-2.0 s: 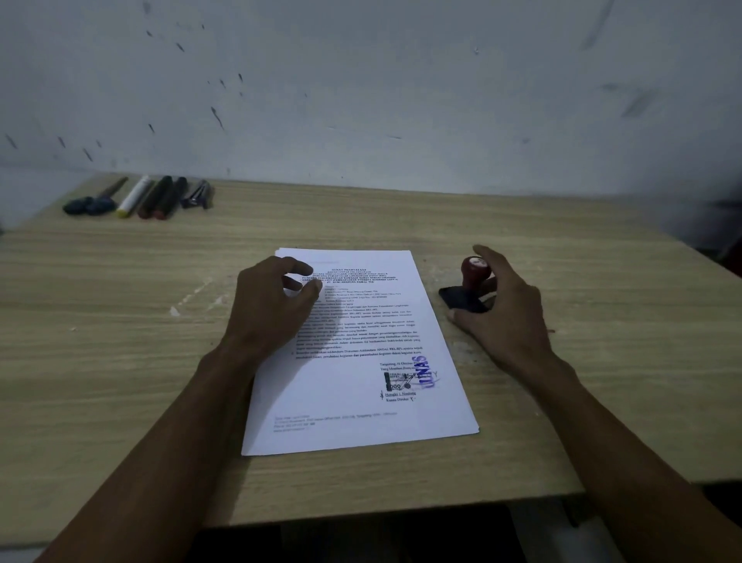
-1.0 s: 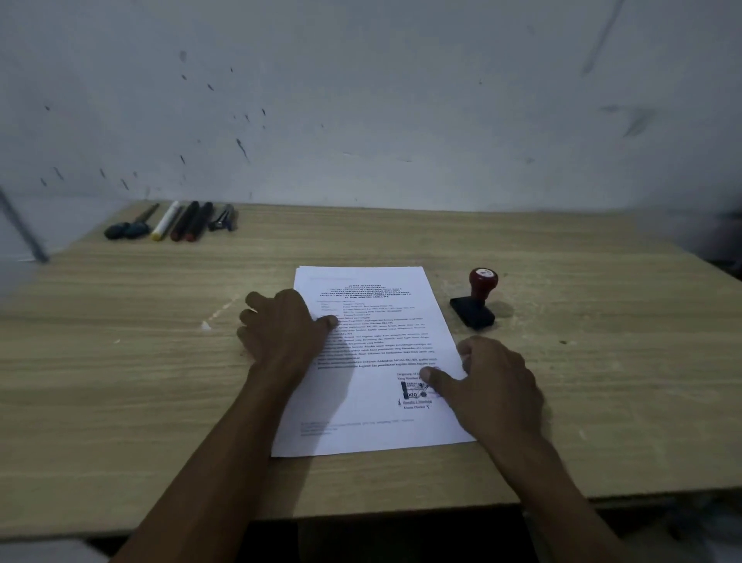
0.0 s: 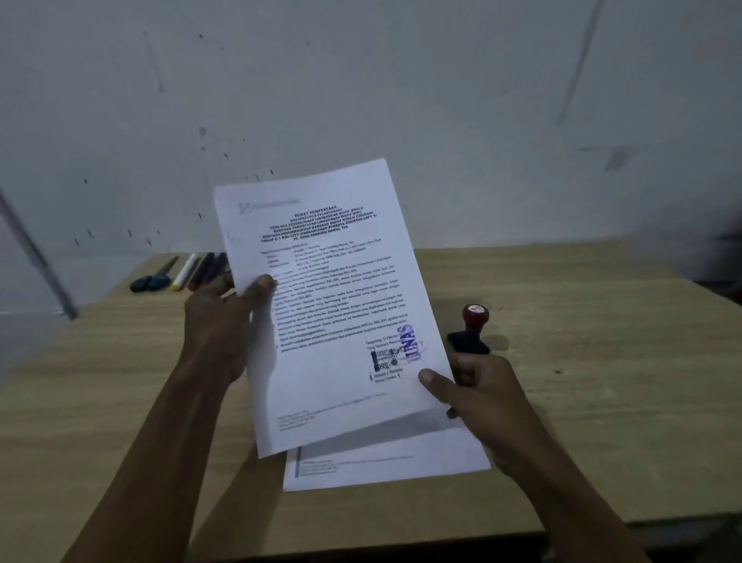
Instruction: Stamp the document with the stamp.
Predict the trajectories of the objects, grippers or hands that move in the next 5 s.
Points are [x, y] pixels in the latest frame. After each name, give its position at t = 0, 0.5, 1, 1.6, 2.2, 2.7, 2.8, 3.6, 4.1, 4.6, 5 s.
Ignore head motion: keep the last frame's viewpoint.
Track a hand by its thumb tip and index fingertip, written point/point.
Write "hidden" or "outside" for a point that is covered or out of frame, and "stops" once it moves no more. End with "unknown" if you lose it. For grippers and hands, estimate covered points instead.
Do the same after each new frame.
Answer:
red-handled rubber stamp: [472, 330] [472, 330] [472, 330] [472, 330] [472, 330] [472, 330] [472, 330] [472, 325] [431, 352] [416, 357] [416, 353]
printed letter with bold heading: [329, 304] [421, 250] [572, 270] [578, 317] [579, 314] [589, 310] stops
left hand: [270, 283]/[265, 265] [352, 205]/[352, 207] [517, 222]/[512, 228] [532, 284]/[519, 279] [562, 315]/[538, 288] [567, 295]/[542, 265] [564, 277]/[541, 250] [370, 324]/[367, 305] [382, 363]/[372, 340] stops
right hand: [422, 371]/[417, 364] [509, 318]/[505, 321] [677, 309]/[674, 322] [673, 328]/[686, 333] [631, 326]/[645, 318] [613, 318]/[624, 306] [596, 313]/[606, 298] [461, 311]/[474, 303] [423, 334]/[428, 332] [407, 343]/[413, 340] [410, 343]/[417, 342]

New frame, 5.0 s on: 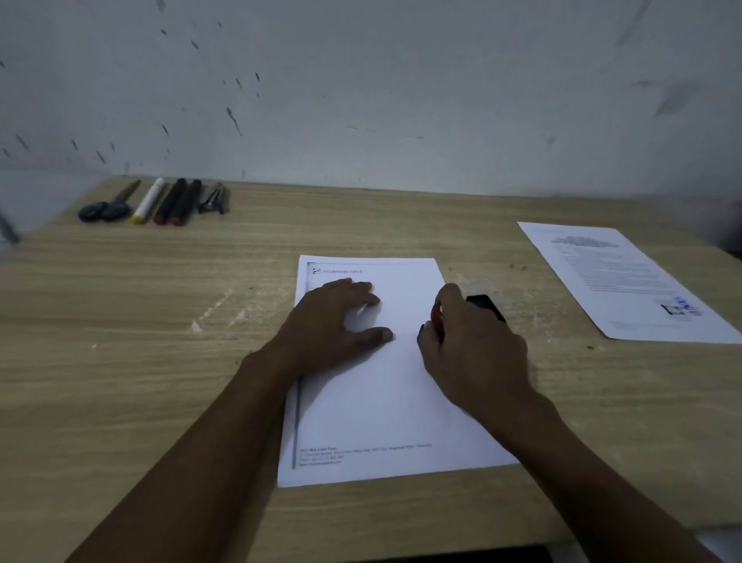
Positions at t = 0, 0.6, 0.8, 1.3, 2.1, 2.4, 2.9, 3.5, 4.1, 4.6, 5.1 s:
red-handled rubber stamp: [435, 325] [433, 326] [438, 322] [523, 296] [490, 290] [496, 299] stops
mostly blank letterhead sheet: [385, 360] [385, 360] [385, 360] [385, 360] [385, 360] [385, 360] [374, 358] [380, 353] [382, 354] [376, 347] [373, 354]
left hand: [392, 336]/[378, 299] [389, 338]/[377, 301] [391, 338]/[378, 299] [342, 266]/[331, 265] [325, 266]/[319, 265] [317, 280]/[302, 286] [342, 318]/[299, 302] [346, 322]/[297, 303] [343, 325]/[300, 307] [334, 325]/[292, 298] [311, 304]/[306, 308]
right hand: [431, 314]/[439, 313] [431, 320]/[439, 316] [429, 318]/[437, 310] [511, 281]/[522, 276] [473, 284]/[489, 275] [478, 302]/[522, 287] [435, 361]/[468, 354] [471, 339]/[473, 346] [481, 334]/[476, 336] [457, 348]/[489, 330] [450, 350]/[476, 322]

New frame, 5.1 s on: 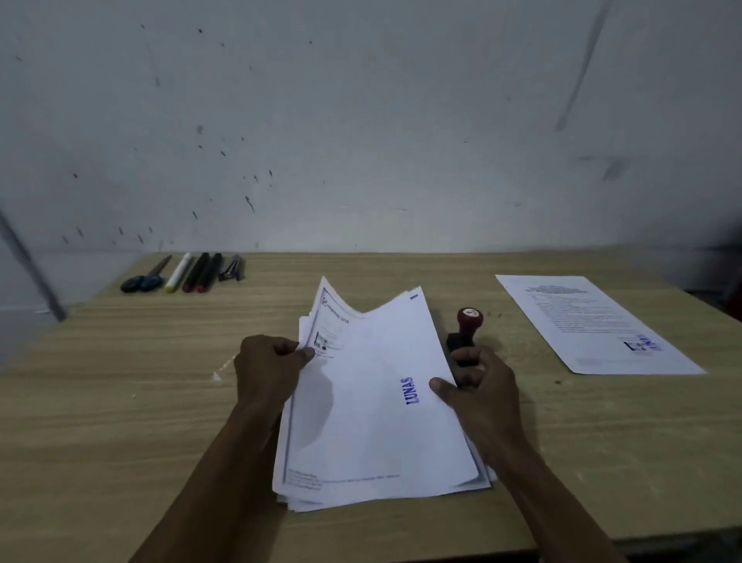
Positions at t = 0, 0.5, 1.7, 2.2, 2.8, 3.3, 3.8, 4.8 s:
mostly blank letterhead sheet: [371, 397] [354, 362] [486, 290] [593, 319] [581, 330] [575, 328] [582, 330] [592, 322]
left hand: [312, 349]/[308, 353] [288, 330]/[288, 333] [422, 235]/[412, 242] [535, 271]/[531, 271] [536, 304]/[526, 290] [532, 306]/[517, 289] [542, 308]/[526, 291] [425, 282]/[422, 278]
right hand: [430, 384]/[450, 358] [417, 362]/[409, 366] [567, 283]/[560, 297] [672, 314]/[672, 311] [651, 319]/[655, 319] [643, 315]/[647, 315] [652, 319]/[658, 315] [464, 328]/[481, 299]

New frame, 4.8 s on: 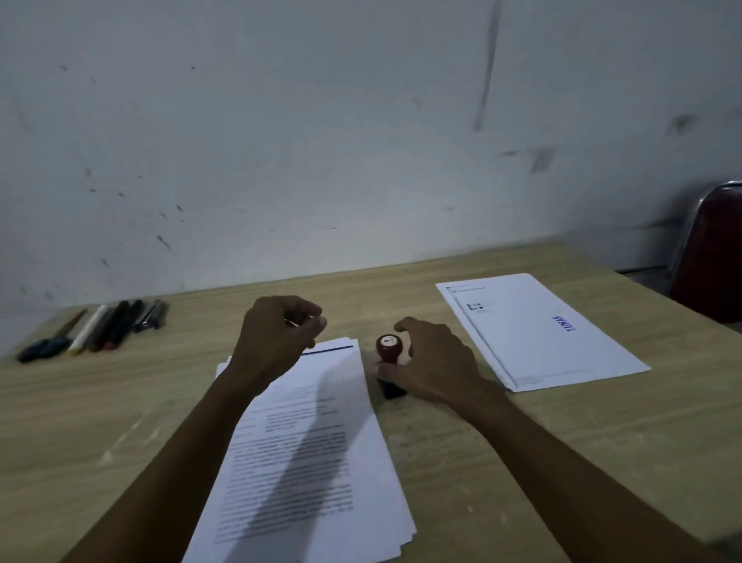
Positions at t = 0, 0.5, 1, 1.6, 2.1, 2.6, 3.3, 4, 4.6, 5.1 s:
red-handled rubber stamp: [391, 363] [379, 362] [355, 386] [341, 408] [337, 403] [337, 405] [392, 362] [381, 362] [387, 367] [387, 367]
text page with black border lines: [299, 450] [299, 450] [299, 450] [299, 450] [299, 450] [299, 450] [299, 450] [299, 450] [299, 450] [285, 457]
left hand: [324, 319]/[322, 314] [311, 458]/[311, 386] [306, 459]/[305, 389] [307, 458]/[303, 388] [301, 458]/[301, 387] [309, 456]/[302, 390] [290, 393]/[274, 347] [186, 364]/[184, 363] [224, 392]/[208, 391] [236, 414]/[207, 427]
right hand: [372, 363]/[394, 325] [362, 354]/[381, 342] [335, 379]/[353, 368] [326, 402]/[340, 388] [328, 400]/[344, 391] [328, 402]/[343, 394] [376, 356]/[391, 351] [371, 362]/[381, 346] [349, 411]/[375, 396] [341, 446]/[354, 428]

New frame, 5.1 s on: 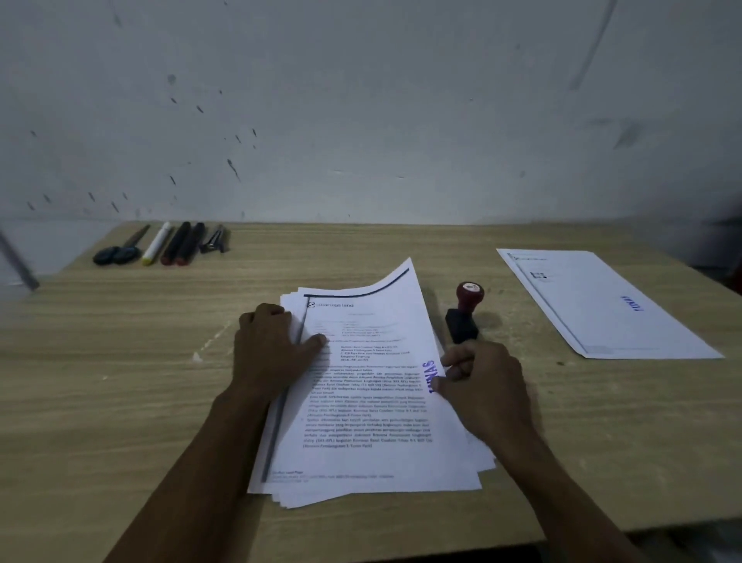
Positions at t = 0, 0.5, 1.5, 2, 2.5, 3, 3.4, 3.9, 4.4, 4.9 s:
red-handled rubber stamp: [465, 310] [465, 310] [465, 310] [465, 310] [465, 310] [465, 310] [465, 310] [464, 308] [454, 355] [433, 385]
text page with black border lines: [362, 383] [358, 337] [592, 307] [597, 312] [584, 304] [593, 297] stops
left hand: [326, 336]/[290, 345] [294, 296]/[299, 299] [534, 225]/[527, 238] [533, 276]/[523, 265] [531, 273]/[520, 262] [550, 247]/[521, 247] [489, 230]/[476, 230] [372, 320]/[363, 302] [413, 373]/[393, 325] [406, 382]/[395, 330]
right hand: [426, 380]/[441, 364] [436, 341]/[438, 338] [653, 303]/[653, 306] [668, 295]/[675, 298] [646, 294]/[655, 293] [617, 282]/[624, 277] [508, 290]/[514, 277] [450, 301]/[470, 289] [444, 347]/[456, 343] [418, 373]/[430, 365]

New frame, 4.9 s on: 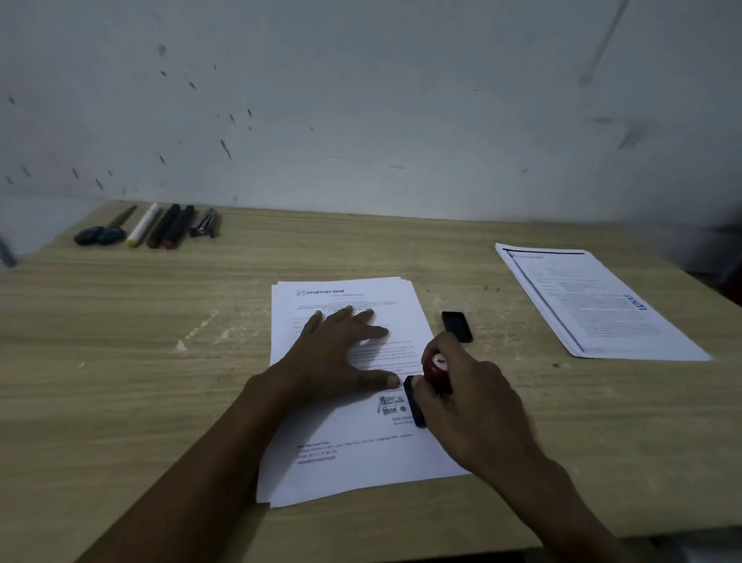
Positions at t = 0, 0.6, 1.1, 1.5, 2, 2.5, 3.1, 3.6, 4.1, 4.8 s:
red-handled rubber stamp: [427, 387] [416, 383] [413, 390] [429, 382] [469, 314] [459, 308] stops
signed letter with logo: [357, 381] [357, 381] [357, 381] [357, 381] [357, 381] [357, 381] [357, 381] [363, 381] [362, 377] [367, 340]
left hand: [398, 381]/[388, 327] [395, 377]/[387, 325] [396, 383]/[386, 329] [396, 379]/[383, 325] [344, 300]/[331, 291] [336, 296]/[324, 286] [329, 296]/[317, 286] [317, 330]/[281, 321] [319, 333]/[274, 308] [286, 290]/[286, 298]
right hand: [412, 373]/[424, 366] [405, 375]/[421, 372] [402, 376]/[423, 370] [416, 367]/[429, 362] [461, 307]/[466, 299] [455, 300]/[459, 287] [444, 308]/[480, 271] [408, 377]/[438, 369] [436, 364]/[443, 371] [466, 335]/[459, 335]

